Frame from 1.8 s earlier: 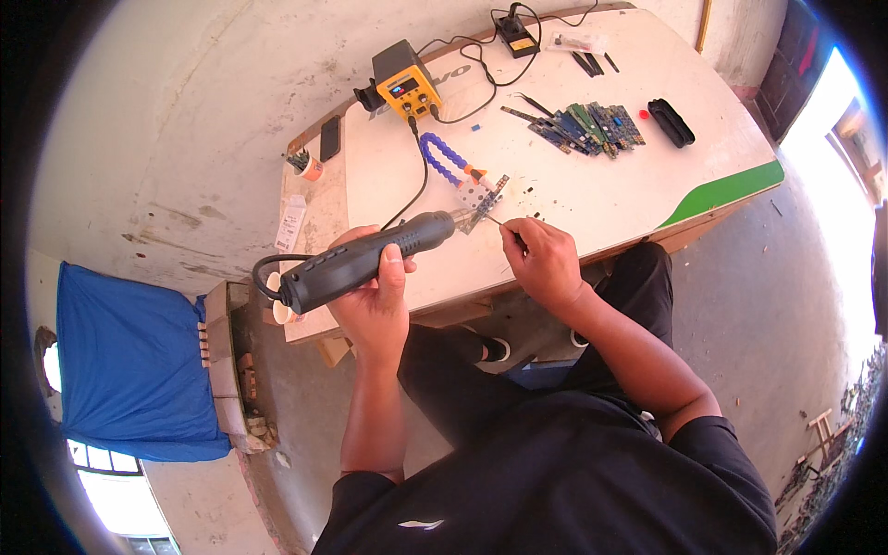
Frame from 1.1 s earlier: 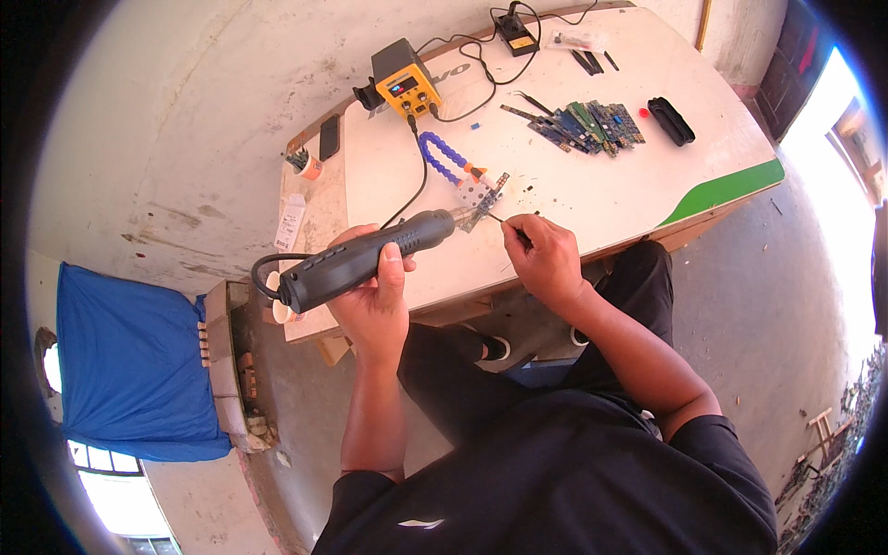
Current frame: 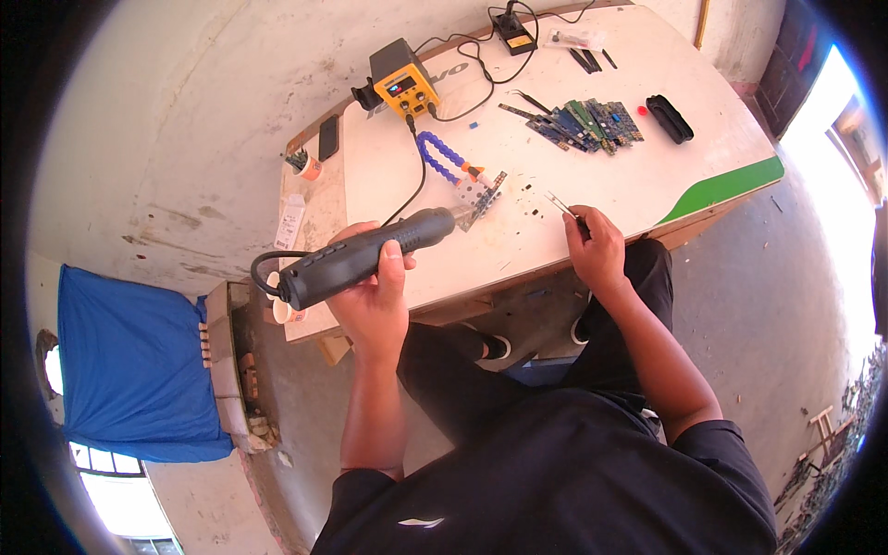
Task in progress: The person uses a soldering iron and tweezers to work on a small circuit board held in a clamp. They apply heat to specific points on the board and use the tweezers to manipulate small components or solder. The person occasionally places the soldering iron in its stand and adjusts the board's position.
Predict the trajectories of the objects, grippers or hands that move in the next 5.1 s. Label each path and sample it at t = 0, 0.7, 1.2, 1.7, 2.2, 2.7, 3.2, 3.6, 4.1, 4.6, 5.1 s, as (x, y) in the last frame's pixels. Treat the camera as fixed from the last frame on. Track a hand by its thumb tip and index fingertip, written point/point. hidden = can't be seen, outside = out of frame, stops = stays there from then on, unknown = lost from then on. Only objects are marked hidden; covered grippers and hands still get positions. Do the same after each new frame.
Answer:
black hot air gun: (368, 255) (364, 256) (361, 257) (361, 260) (362, 259) (363, 258) (367, 262) (364, 267) (359, 271) (362, 261) (362, 270)
metal tweezers with black grip: (569, 212) (569, 214) (547, 219) (507, 226) (507, 225) (508, 224) (570, 198) (576, 202) (536, 232) (568, 220) (567, 223)
left hand: (393, 244)/(371, 225) (393, 246)/(370, 226) (389, 245)/(366, 227) (385, 248)/(362, 229) (387, 248)/(364, 228) (388, 247)/(367, 229) (387, 250)/(370, 230) (382, 256)/(364, 236) (378, 260)/(361, 242) (385, 251)/(365, 232) (385, 257)/(364, 238)
right hand: (567, 219)/(573, 213) (566, 220)/(572, 214) (547, 224)/(553, 218) (506, 231)/(511, 227) (508, 232)/(512, 230) (512, 229)/(514, 230) (566, 202)/(572, 201) (576, 208)/(582, 207) (537, 238)/(543, 231) (567, 226)/(572, 221) (568, 228)/(572, 223)

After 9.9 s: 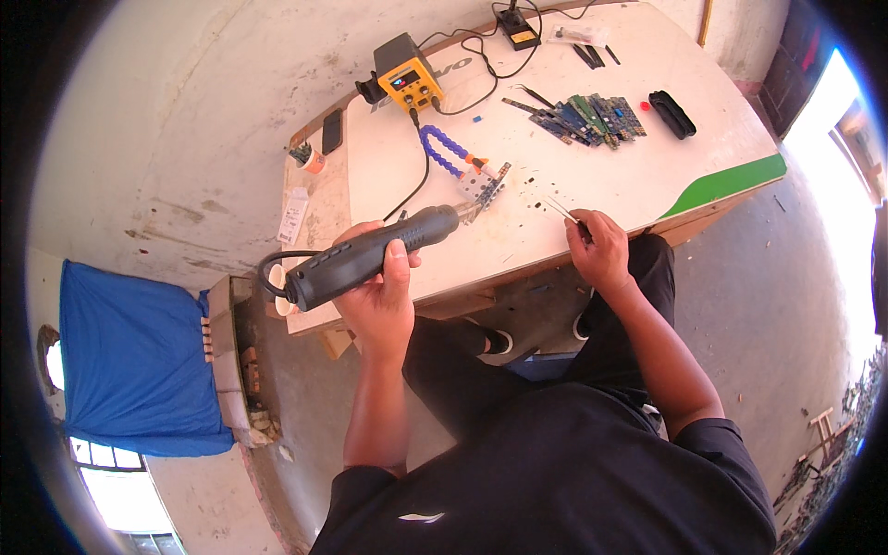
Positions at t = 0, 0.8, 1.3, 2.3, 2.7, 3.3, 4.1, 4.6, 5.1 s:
black hot air gun: (372, 255) (366, 260) (364, 264) (363, 263) (363, 263) (368, 262) (445, 314) (460, 321) (462, 320)
metal tweezers with black grip: (569, 216) (531, 226) (508, 222) (505, 222) (505, 220) (555, 207) (565, 208) stops
left hand: (396, 244)/(373, 225) (388, 250)/(366, 231) (386, 253)/(364, 236) (387, 251)/(366, 232) (386, 251)/(365, 233) (392, 249)/(370, 232) (474, 309)/(435, 282) (491, 318)/(454, 289) (493, 307)/(457, 283)
right hand: (570, 223)/(574, 218) (533, 233)/(537, 225) (508, 231)/(513, 224) (509, 229)/(516, 232) (510, 228)/(515, 229) (554, 212)/(559, 209) (565, 213)/(569, 208) (566, 214)/(570, 209) unknown

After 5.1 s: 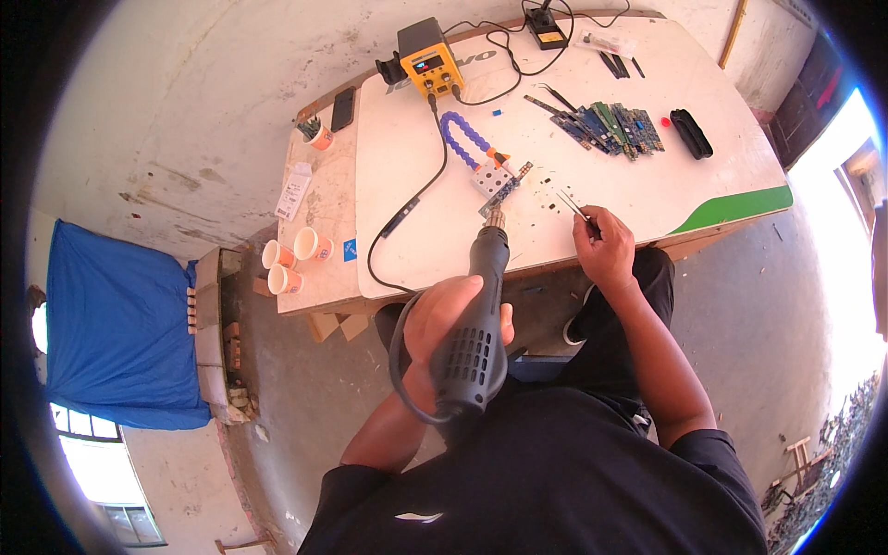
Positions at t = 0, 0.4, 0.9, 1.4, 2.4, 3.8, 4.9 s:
black hot air gun: (477, 316) (482, 313) (475, 318) (472, 321) (478, 313) (476, 315) (355, 249)
left hand: (508, 306)/(478, 278) (512, 311)/(482, 278) (506, 307)/(476, 279) (503, 316)/(471, 286) (508, 311)/(478, 278) (504, 309)/(474, 280) (353, 251)/(328, 222)

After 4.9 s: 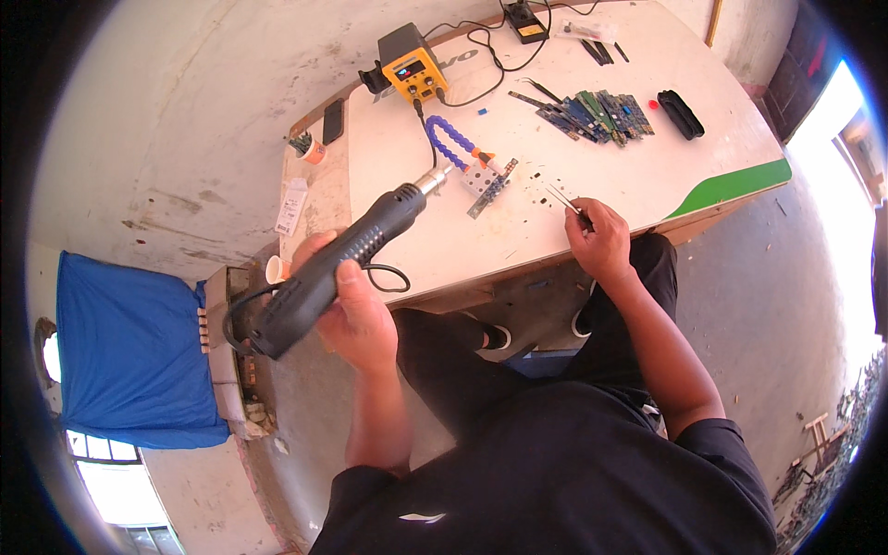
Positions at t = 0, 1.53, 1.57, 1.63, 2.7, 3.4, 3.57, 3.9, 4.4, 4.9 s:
black hot air gun: (344, 261) (356, 206) (356, 206) (357, 204) (360, 194) (359, 196) (359, 193) (360, 191) (366, 195) (357, 203)
left hand: (341, 263)/(317, 237) (342, 169)/(343, 185) (342, 168)/(344, 184) (343, 166)/(345, 184) (351, 154)/(355, 175) (351, 156)/(352, 177) (353, 152)/(354, 174) (354, 150)/(355, 171) (364, 154)/(361, 174) (351, 162)/(353, 185)

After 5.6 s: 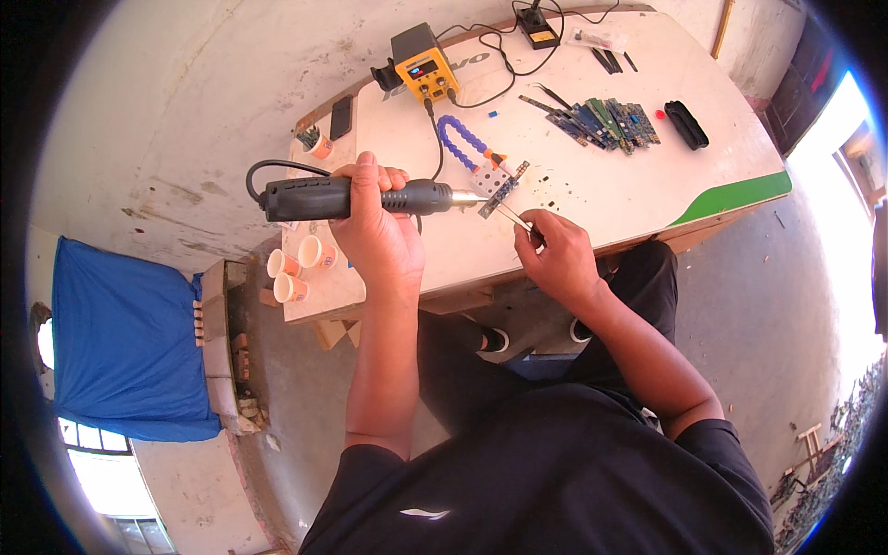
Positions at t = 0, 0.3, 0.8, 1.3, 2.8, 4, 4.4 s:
black hot air gun: (369, 198) (372, 198) (379, 195) (391, 183) (405, 174) stops
metal tweezers with black grip: (519, 222) (518, 220) (570, 210) (587, 200) (574, 211) stops
left hand: (366, 157)/(366, 177) (370, 157)/(368, 177) (377, 155)/(375, 175) (389, 140)/(390, 161) (407, 132)/(405, 151) stops
right hand: (520, 230)/(525, 225) (520, 228)/(526, 226) (572, 214)/(578, 212) (587, 205)/(591, 200) (576, 217)/(580, 213) stops

